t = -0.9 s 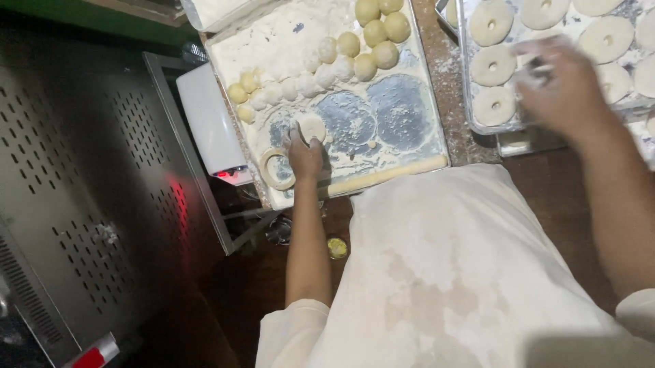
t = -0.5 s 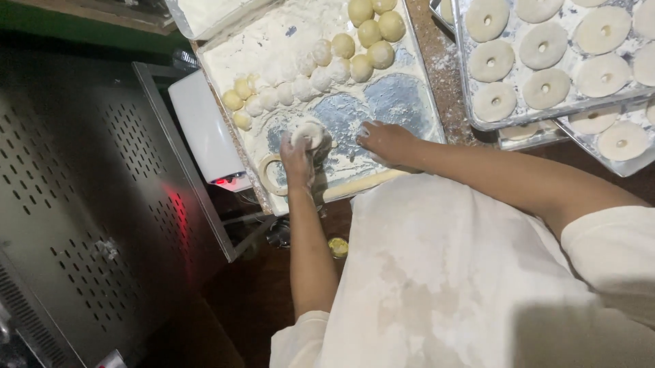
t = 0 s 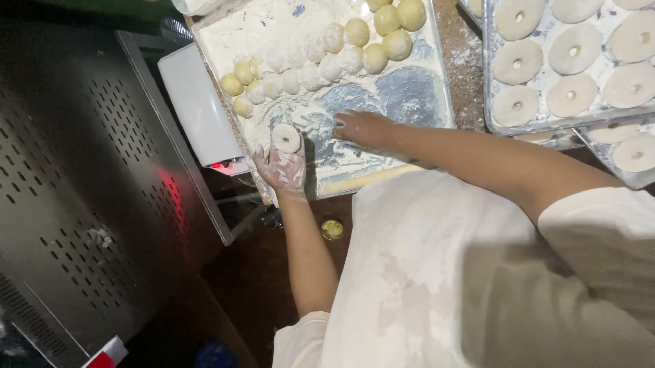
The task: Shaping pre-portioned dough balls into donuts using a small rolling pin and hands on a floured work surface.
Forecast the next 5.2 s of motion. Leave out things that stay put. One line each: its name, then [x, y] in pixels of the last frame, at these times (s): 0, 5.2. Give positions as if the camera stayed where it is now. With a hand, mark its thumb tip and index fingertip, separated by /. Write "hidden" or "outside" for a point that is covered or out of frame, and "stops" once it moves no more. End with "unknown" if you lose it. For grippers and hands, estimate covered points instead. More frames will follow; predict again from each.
ring-shaped raw donut: [286, 138] outside
left hand: [258, 150]/[273, 133] [324, 129]/[312, 123]
right hand: [347, 136]/[340, 130] outside

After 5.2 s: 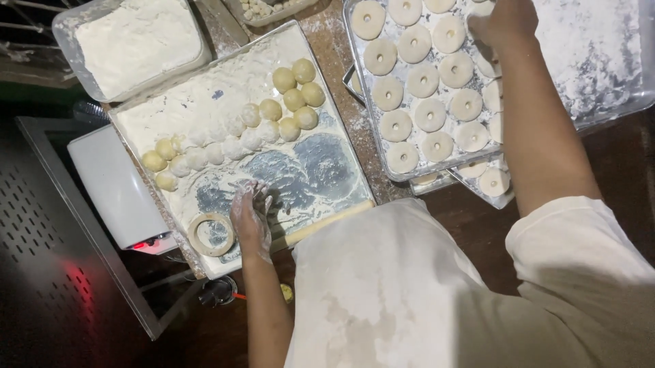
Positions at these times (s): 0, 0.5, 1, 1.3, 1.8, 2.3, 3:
left hand: [251, 192]/[239, 188] [249, 184]/[243, 181] [257, 178]/[243, 177] [264, 177]/[247, 178] [263, 185]/[246, 188] [270, 184]/[250, 188] [270, 182]/[256, 178]

